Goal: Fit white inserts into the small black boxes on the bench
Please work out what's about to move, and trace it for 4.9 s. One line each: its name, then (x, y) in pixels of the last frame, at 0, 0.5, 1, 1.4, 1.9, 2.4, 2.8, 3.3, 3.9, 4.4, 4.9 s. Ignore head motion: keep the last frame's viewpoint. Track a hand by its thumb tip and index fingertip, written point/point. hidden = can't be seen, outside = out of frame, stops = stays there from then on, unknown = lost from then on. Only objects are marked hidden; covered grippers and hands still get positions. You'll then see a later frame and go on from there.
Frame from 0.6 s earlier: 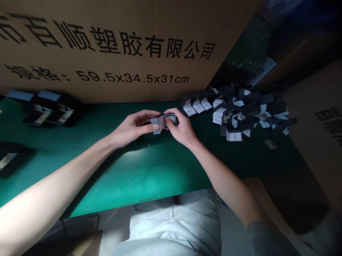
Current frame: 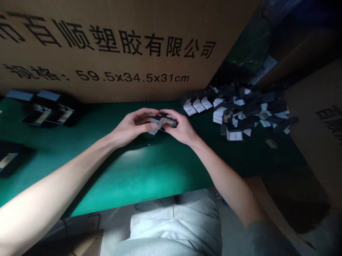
small black hinged box with white lining: (162, 123) (162, 121) (162, 118) (163, 118) (161, 116) (161, 115) (162, 116) (162, 117) stops
small flat grey scrap: (271, 143) (271, 143) (271, 143) (271, 143) (271, 143) (271, 143) (271, 143) (264, 136) (261, 112) hidden hidden
left hand: (159, 127)/(159, 113) (158, 124)/(158, 110) (159, 122)/(156, 108) (161, 128)/(156, 106) (160, 125)/(154, 105) (159, 123)/(153, 104) (162, 125)/(157, 105) (162, 124)/(157, 107) stops
right hand: (162, 126)/(158, 112) (164, 120)/(165, 107) (171, 117)/(173, 105) (183, 108)/(179, 103) unknown

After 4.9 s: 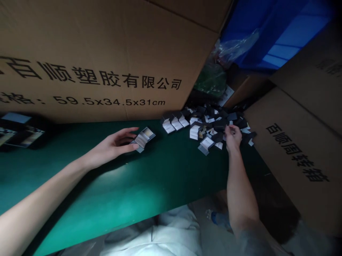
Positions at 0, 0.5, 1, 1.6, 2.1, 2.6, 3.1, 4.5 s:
small black hinged box with white lining: (143, 139) (143, 140) (141, 139) (137, 136) stops
white square lid insert: (235, 131) (240, 125) (242, 132) (241, 131) (182, 123) (151, 132) (150, 129) (155, 133)
left hand: (139, 145)/(140, 129) (140, 146)/(141, 129) (139, 149)/(139, 128) (136, 149)/(131, 126) stops
right hand: (227, 125)/(229, 126) (248, 124)/(243, 125) (254, 128)/(248, 125) (237, 129)/(245, 123) (175, 123)/(180, 121) (153, 123)/(150, 131) (154, 121)/(150, 129) (151, 141)/(149, 128)

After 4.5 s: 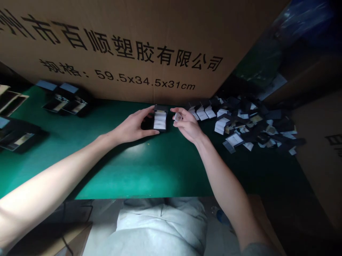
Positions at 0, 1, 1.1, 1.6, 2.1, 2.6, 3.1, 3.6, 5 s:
white square lid insert: (177, 117) (175, 115) (174, 114) (173, 109) (163, 116) (163, 117) (162, 119) (163, 119) (162, 116)
left hand: (160, 133)/(156, 107) (161, 132)/(156, 106) (161, 132)/(156, 106) (160, 130)/(155, 108) (160, 132)/(159, 113) (160, 132)/(159, 113) (160, 132)/(159, 113) (161, 133)/(160, 114) (160, 131)/(156, 111)
right hand: (173, 125)/(173, 111) (177, 109)/(173, 114) (176, 111)/(174, 112) (173, 111)/(176, 108) (168, 116)/(165, 116) (167, 117)/(164, 117) (168, 118)/(163, 118) (169, 117)/(163, 116) (170, 123)/(161, 117)

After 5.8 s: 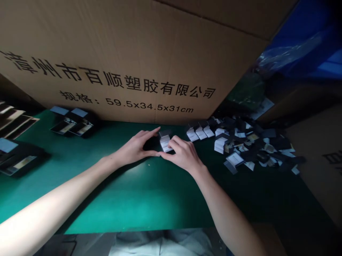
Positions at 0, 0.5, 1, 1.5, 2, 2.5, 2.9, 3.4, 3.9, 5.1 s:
small black hinged box with white lining: (166, 142) (182, 137) (181, 132) (179, 129) stops
small black hinged box: (82, 123) (82, 123) (82, 123) (82, 123) (82, 123) (83, 123) (101, 123) (155, 142) stops
white square lid insert: (165, 139) (181, 137) (180, 130) (179, 128) stops
left hand: (161, 153)/(160, 127) (158, 146)/(160, 133) (158, 145)/(160, 136) (157, 145)/(160, 139) (140, 130)/(143, 127) (133, 134)/(130, 129) (135, 135)/(134, 127) (138, 137)/(147, 140) (153, 135)/(156, 134) (156, 131)/(160, 131)
right hand: (160, 151)/(170, 150) (179, 144)/(183, 146) (178, 138)/(182, 140) (176, 140)/(179, 136) (177, 138)/(178, 136) (177, 137)/(178, 136) (181, 136)/(180, 139) (164, 152)/(163, 146) (162, 154)/(158, 147) (162, 160)/(166, 177)

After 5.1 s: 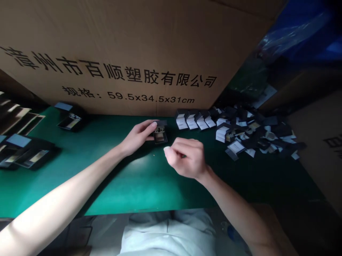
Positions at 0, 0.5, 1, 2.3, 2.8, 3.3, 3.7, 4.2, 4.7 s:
white padded insert: hidden hidden hidden (271, 148) (276, 148) (282, 150) (281, 150) (280, 113) (172, 127)
left hand: (158, 122)/(162, 122) (157, 121)/(157, 126) (155, 117)/(160, 122) (163, 130)/(163, 123) (161, 131)/(162, 124) (162, 130)/(163, 124) (162, 131)/(163, 125) (162, 132)/(164, 127) (160, 129)/(161, 124)

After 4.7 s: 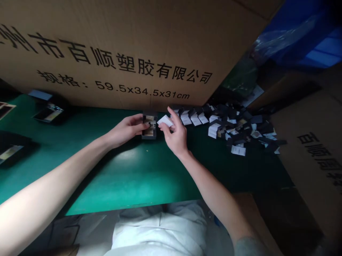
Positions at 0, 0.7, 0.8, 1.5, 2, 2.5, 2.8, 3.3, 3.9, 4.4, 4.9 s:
white padded insert: (166, 122) (167, 124) (165, 125) (152, 130) (152, 130) (154, 129) (153, 131) (150, 130) (148, 127) (150, 128) (151, 127)
left hand: (154, 125)/(154, 119) (152, 129)/(153, 116) (152, 128)/(152, 117) (152, 129)/(152, 120) (154, 136)/(155, 121) (154, 131)/(155, 128) (155, 138)/(155, 126) (155, 134)/(153, 126) (154, 133)/(152, 123) (156, 133)/(154, 124) (158, 133)/(154, 125)
right hand: (161, 121)/(164, 107) (162, 121)/(164, 125) (161, 122)/(161, 124) (158, 129)/(154, 130) (154, 131)/(151, 129) (154, 130)/(152, 129) (155, 132)/(151, 129) (154, 133)/(147, 127) (154, 131)/(151, 130) stops

